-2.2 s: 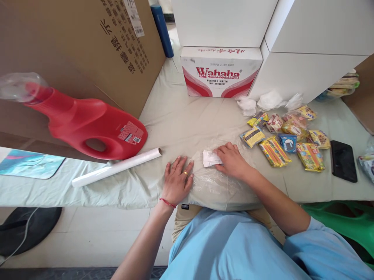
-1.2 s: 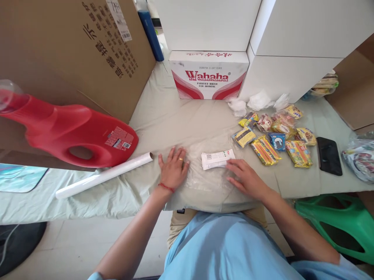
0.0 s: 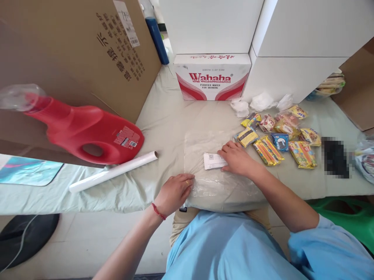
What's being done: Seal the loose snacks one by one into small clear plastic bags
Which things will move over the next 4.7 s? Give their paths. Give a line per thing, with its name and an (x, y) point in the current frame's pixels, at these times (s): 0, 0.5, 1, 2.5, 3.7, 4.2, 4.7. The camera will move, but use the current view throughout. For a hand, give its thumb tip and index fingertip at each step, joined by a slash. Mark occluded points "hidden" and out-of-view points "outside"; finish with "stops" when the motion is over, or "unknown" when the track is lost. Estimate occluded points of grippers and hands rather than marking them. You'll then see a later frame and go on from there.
white snack packet: (219, 160) (218, 167) (215, 169) (249, 177) (209, 166) (209, 167) (213, 169)
clear plastic bag: (212, 165) (210, 174) (209, 177) (215, 173) (212, 174) stops
left hand: (190, 186)/(194, 186) (225, 149)/(227, 150) (209, 156)/(214, 146) (195, 160)/(192, 150) (190, 167)/(187, 155) (189, 168)/(187, 156) (168, 200)/(183, 186)
right hand: (222, 168)/(219, 156) (223, 171)/(214, 160) (221, 174)/(214, 162) (256, 182)/(249, 173) (211, 172)/(212, 164) (210, 175)/(210, 162) (238, 203)/(230, 200)

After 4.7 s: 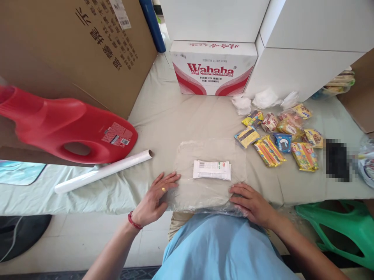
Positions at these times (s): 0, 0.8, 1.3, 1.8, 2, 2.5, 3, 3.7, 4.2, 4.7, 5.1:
clear plastic bag: (210, 176) (210, 176) (210, 176) (210, 176) (210, 176) (208, 175) (208, 176) (208, 165) (208, 160) (206, 158) (210, 160)
left hand: (163, 202)/(180, 187) (184, 180)/(188, 167) (185, 180)/(188, 166) (185, 180)/(187, 165) (184, 180)/(186, 164) (165, 199)/(177, 188) (170, 178)/(172, 178) (176, 165)/(176, 168) (182, 185)/(189, 180) (201, 177)/(209, 168) (202, 175)/(209, 168)
right hand: (237, 206)/(228, 202) (212, 178)/(212, 167) (214, 176)/(216, 167) (208, 178)/(209, 166) (209, 177)/(209, 167) (236, 211)/(229, 198) (240, 190)/(238, 193) (238, 171)/(240, 177) (235, 155)/(232, 150) (215, 154)/(211, 150) (210, 146)/(208, 147)

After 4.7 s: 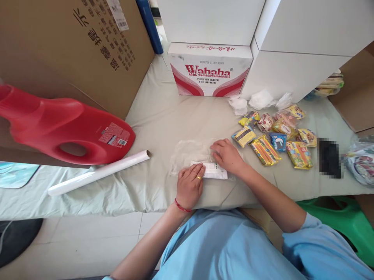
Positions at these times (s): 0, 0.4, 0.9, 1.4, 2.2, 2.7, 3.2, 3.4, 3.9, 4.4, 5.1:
clear plastic bag: (205, 158) (208, 160) (207, 169) (209, 170) (209, 170) (214, 170) (213, 170) (213, 171) (206, 168) (207, 168) (207, 175)
left hand: (200, 176)/(208, 167) (200, 175)/(207, 168) (193, 174)/(201, 173) (177, 153)/(175, 153) (185, 167)/(180, 163) (207, 177)/(208, 171) (217, 189)/(214, 170) (217, 189)/(214, 170) (216, 189)/(217, 173) (185, 186)/(190, 186) (208, 171)/(205, 167)
right hand: (213, 153)/(210, 149) (208, 146)/(206, 146) (213, 176)/(199, 171) (208, 181)/(196, 177) (210, 187)/(199, 177) (211, 183)/(206, 182) (230, 172)/(231, 168) (235, 171)/(236, 172) (206, 164)/(206, 168) (204, 180)/(201, 167) (214, 171)/(208, 170)

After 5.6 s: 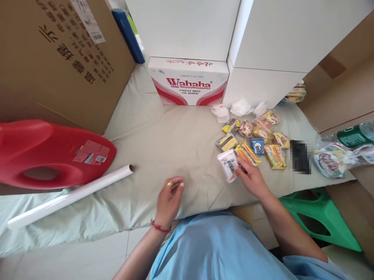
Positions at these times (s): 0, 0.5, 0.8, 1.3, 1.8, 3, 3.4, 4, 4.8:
white snack packet: (229, 166) (256, 155) (235, 173) (236, 164) (236, 160) stops
clear plastic bag: (229, 166) (256, 155) (235, 173) (236, 164) (236, 160) stops
clear plastic bag: (220, 114) (220, 114) (220, 114) (220, 114) (220, 114) (220, 114) (213, 115) (200, 118) (210, 167)
folded whitish plastic bag: (240, 108) (240, 108) (240, 108) (240, 108) (240, 106) (247, 110) (242, 109) (230, 107) (230, 107)
folded whitish plastic bag: (259, 109) (259, 109) (259, 109) (259, 109) (259, 109) (258, 112) (253, 112) (243, 112) (243, 112)
left hand: (183, 183)/(183, 180) (161, 196)/(162, 193) (163, 195)/(166, 191) (163, 195)/(166, 191) (164, 194)/(166, 190) (164, 194)/(165, 191) (164, 194)/(165, 191) (156, 198)/(158, 196) (202, 166)/(201, 171)
right hand: (235, 168)/(230, 157) (260, 160)/(254, 152) (240, 176)/(231, 169) (240, 169)/(235, 163) (231, 125)/(232, 105) (259, 104)/(266, 103) unknown

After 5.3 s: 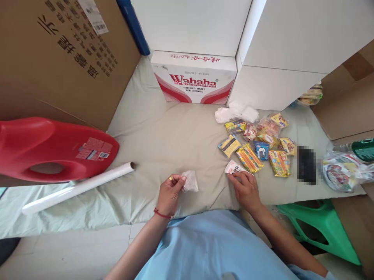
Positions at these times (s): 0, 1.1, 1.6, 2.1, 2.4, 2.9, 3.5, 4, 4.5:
clear plastic bag: (189, 181) (198, 177) (199, 180) (200, 183) (202, 188) (193, 184) (189, 179) (195, 174) (191, 174)
left hand: (186, 176)/(183, 180) (202, 181)/(197, 179) (194, 187)/(190, 177) (188, 182)/(187, 177) (199, 184)/(196, 176) (186, 173)/(189, 180) (153, 169)/(164, 174) (164, 166)/(172, 172) (165, 171)/(165, 170)
right hand: (235, 182)/(225, 176) (206, 179)/(206, 180) (219, 172)/(220, 174) (222, 171)/(224, 173) (220, 173)/(223, 175) (210, 177)/(208, 176) (222, 174)/(224, 172) (206, 189)/(203, 185) (191, 180)/(190, 183)

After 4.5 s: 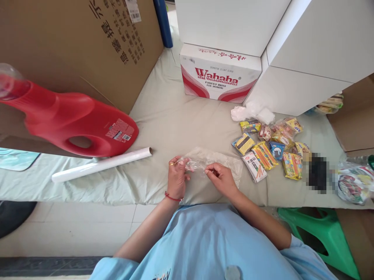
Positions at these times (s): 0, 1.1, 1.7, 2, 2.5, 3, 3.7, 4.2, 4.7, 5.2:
clear plastic bag: (210, 164) (206, 172) (210, 164) (207, 165) (203, 164) (201, 162) (200, 159) (203, 158) stops
left hand: (184, 159)/(181, 159) (180, 149)/(176, 151) (194, 169)/(193, 155) (185, 172)/(184, 156) (193, 156)/(193, 144) (192, 153)/(187, 138) (188, 145)/(186, 133) stops
right hand: (206, 171)/(204, 173) (234, 158)/(236, 161) (236, 155)/(236, 157) (235, 153)/(234, 153) (216, 176)/(214, 161) (211, 165)/(209, 154) (214, 151)/(213, 141) (249, 172)/(246, 161) (256, 171)/(258, 159) (245, 150)/(245, 138)

